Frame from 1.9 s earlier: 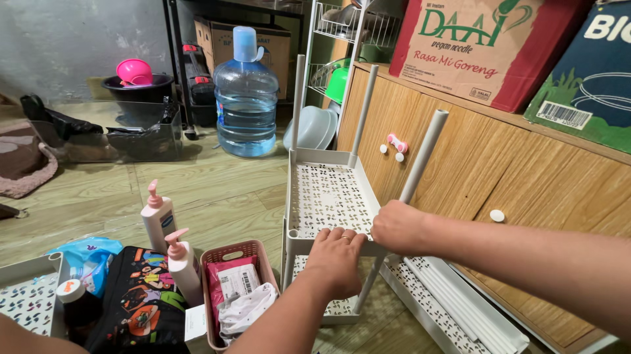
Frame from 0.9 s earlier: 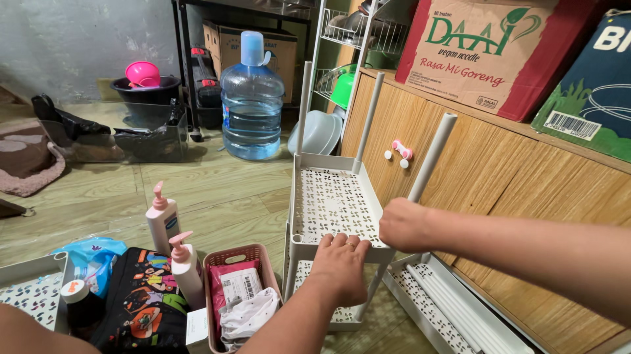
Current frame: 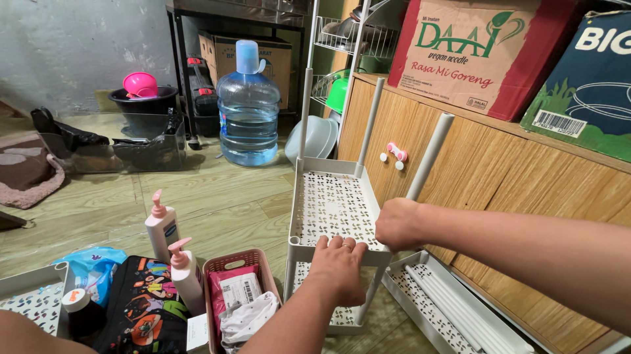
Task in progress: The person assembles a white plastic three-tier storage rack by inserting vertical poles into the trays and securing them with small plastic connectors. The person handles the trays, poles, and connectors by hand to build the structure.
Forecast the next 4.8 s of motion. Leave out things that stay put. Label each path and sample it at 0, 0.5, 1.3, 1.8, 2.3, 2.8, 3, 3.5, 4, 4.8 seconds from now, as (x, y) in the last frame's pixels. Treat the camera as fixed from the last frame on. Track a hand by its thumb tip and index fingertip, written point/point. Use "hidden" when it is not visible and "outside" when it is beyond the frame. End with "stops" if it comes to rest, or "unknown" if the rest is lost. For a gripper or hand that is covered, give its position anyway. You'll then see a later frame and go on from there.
white plastic tiered rack: (333, 224) (333, 223) (338, 224) (345, 226) (351, 220) (350, 221) (350, 222) (349, 221) (342, 230) (350, 244)
white plastic pole: (420, 180) (424, 177) (476, 239) (456, 296) (439, 304) (425, 303) (424, 305) (443, 313) stops
white plastic pole: (305, 113) (305, 113) (305, 113) (305, 113) (305, 113) (305, 113) (305, 113) (305, 113) (305, 113) (321, 100)
white plastic pole: (370, 122) (370, 122) (370, 122) (370, 122) (370, 122) (370, 122) (370, 122) (370, 122) (370, 122) (414, 112)
left hand: (354, 292)/(358, 248) (351, 288)/(357, 248) (373, 275)/(359, 240) (384, 268)/(365, 228) (382, 267)/(367, 228) (378, 271)/(365, 233) (379, 271)/(365, 234) (360, 267)/(365, 233) (358, 276)/(367, 251) (363, 330)/(371, 331)
right hand: (397, 241)/(402, 237) (394, 245)/(399, 241) (480, 210)/(482, 212) (493, 315)/(499, 311) (469, 332)/(466, 328) (440, 337)/(444, 351) (435, 339)/outside (415, 267)/(412, 279) (385, 240)/(385, 240) (392, 224)/(391, 228)

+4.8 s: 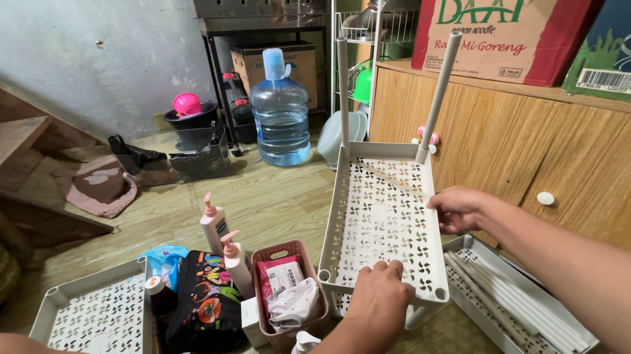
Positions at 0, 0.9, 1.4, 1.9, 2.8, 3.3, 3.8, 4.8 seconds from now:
white plastic tiered rack: (383, 226) (425, 190) (417, 218) (395, 232) (380, 240) (381, 241) (373, 232) (379, 229)
white plastic pole: (344, 92) (476, 24) (557, 68) (528, 113) (510, 154) (501, 153) (508, 120) (489, 146)
white plastic pole: (440, 90) (558, 33) (578, 109) (528, 159) (492, 181) (484, 190) (472, 177) (461, 189)
left hand: (399, 303)/(407, 304) (307, 192)/(300, 171) (317, 213)/(310, 191) (301, 220)/(293, 194) (288, 227)/(286, 203) (286, 231)/(284, 207) (323, 228)/(321, 204) (411, 239)/(396, 250)
right hand: (426, 205)/(425, 209) (428, 165)/(437, 166) (409, 190)/(410, 182) (386, 206)/(387, 204) (372, 206)/(375, 203) (371, 211)/(369, 210) (354, 234)/(351, 246) (453, 233)/(450, 243)

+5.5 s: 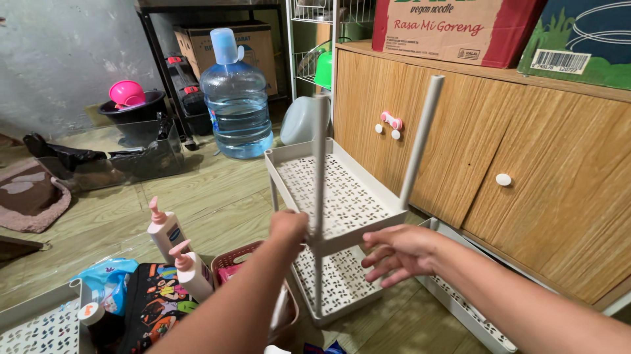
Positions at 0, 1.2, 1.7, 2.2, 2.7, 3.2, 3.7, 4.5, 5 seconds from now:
white plastic tiered rack: (333, 218) (326, 209) stops
white plastic pole: (420, 143) (400, 138) (397, 145) (402, 148) (404, 147) (405, 145) (402, 145) (425, 143) (448, 186)
white plastic pole: (319, 169) (281, 162) stops
left hand: (306, 218)/(306, 219) (349, 239)/(352, 226) (346, 276)/(343, 219) (348, 288)/(343, 221) (346, 291)/(343, 220) (346, 291)/(342, 220) (346, 290)/(341, 219) (344, 286)/(339, 219) (367, 260)/(343, 215)
right hand: (367, 237)/(368, 246) (385, 210)/(389, 209) (383, 212)/(388, 210) (389, 212)/(396, 210) (389, 215)/(395, 212) (388, 213)/(395, 213) (386, 214)/(392, 213) (386, 210)/(390, 205) (449, 158)/(453, 155)

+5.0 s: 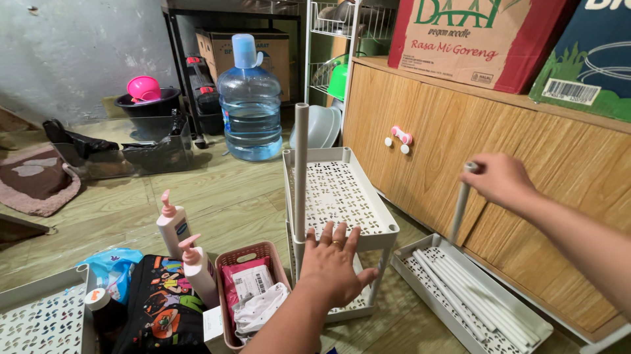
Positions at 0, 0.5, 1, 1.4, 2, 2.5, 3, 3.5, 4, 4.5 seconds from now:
white plastic tiered rack: (335, 216) (338, 210) (345, 207) (345, 204) (345, 203) (344, 203) (326, 207) (326, 214) stops
white plastic pole: (460, 205) (463, 259) (449, 279) (446, 286) (443, 285) (455, 286) (455, 286) hidden hidden hidden
white plastic pole: (301, 173) (301, 173) (301, 173) (301, 173) (301, 173) (301, 173) (301, 173) (300, 160) (357, 166) (375, 171)
left hand: (376, 271)/(355, 224) (371, 269)/(352, 219) (371, 262)/(354, 215) (371, 258)/(355, 211) (365, 260)/(355, 211) (375, 253)/(358, 207) (332, 250)/(336, 231) (288, 237)/(298, 215) (312, 251)/(329, 214) (319, 269)/(335, 221)
right hand: (462, 177)/(466, 175) (504, 270)/(501, 271) (480, 295)/(481, 289) (472, 310)/(469, 306) (445, 325)/(464, 340) (426, 246)/(438, 224) (347, 216)/(349, 208) (303, 233)/(303, 231) (341, 231)/(349, 230) (365, 229)/(376, 229)

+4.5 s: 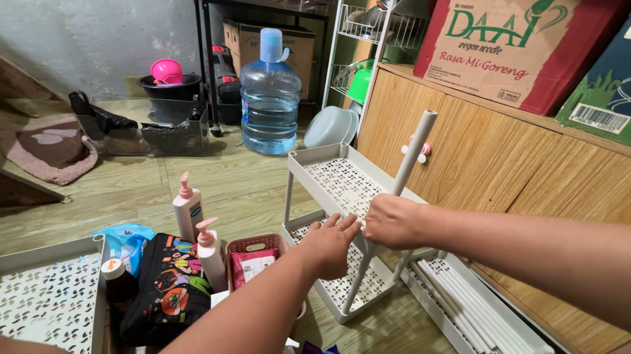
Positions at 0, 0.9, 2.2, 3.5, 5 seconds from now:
white plastic tiered rack: (349, 216) (360, 217) (358, 219) (367, 223) (387, 229)
white plastic pole: (402, 177) (392, 176) (398, 176) (394, 180) (388, 176)
left hand: (337, 265)/(356, 221) (335, 270)/(354, 224) (346, 268)/(354, 232) (360, 255)/(361, 221) (402, 181)/(394, 195)
right hand: (385, 232)/(395, 233) (374, 234)/(383, 232) (374, 243)/(363, 244) (396, 264)/(394, 245) (380, 256)/(389, 249)

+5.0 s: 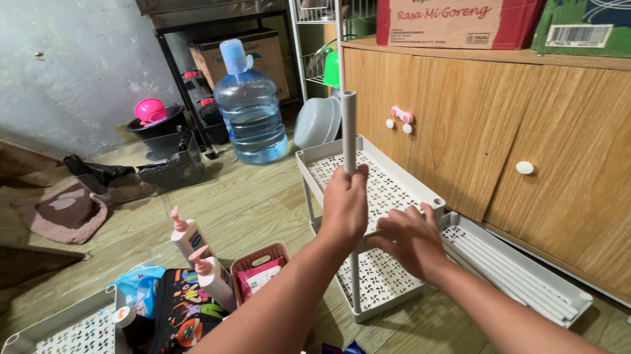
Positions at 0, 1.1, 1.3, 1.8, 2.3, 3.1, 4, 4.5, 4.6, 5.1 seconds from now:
left hand: (363, 165)/(362, 180) (360, 154)/(355, 164) (361, 154)/(352, 164) (353, 162)/(361, 153) (357, 162)/(349, 161) (353, 156)/(348, 155) (355, 154)/(350, 154) (356, 160)/(362, 150) (354, 162)/(358, 154) (359, 161)/(357, 148)
right hand: (369, 243)/(379, 233) (371, 242)/(380, 227) (371, 243)/(380, 229) (372, 244)/(381, 232) (370, 243)/(381, 228) (366, 250)/(372, 208) (366, 259)/(371, 211) (367, 257)/(372, 213) (368, 251)/(375, 213) (370, 251)/(375, 213)

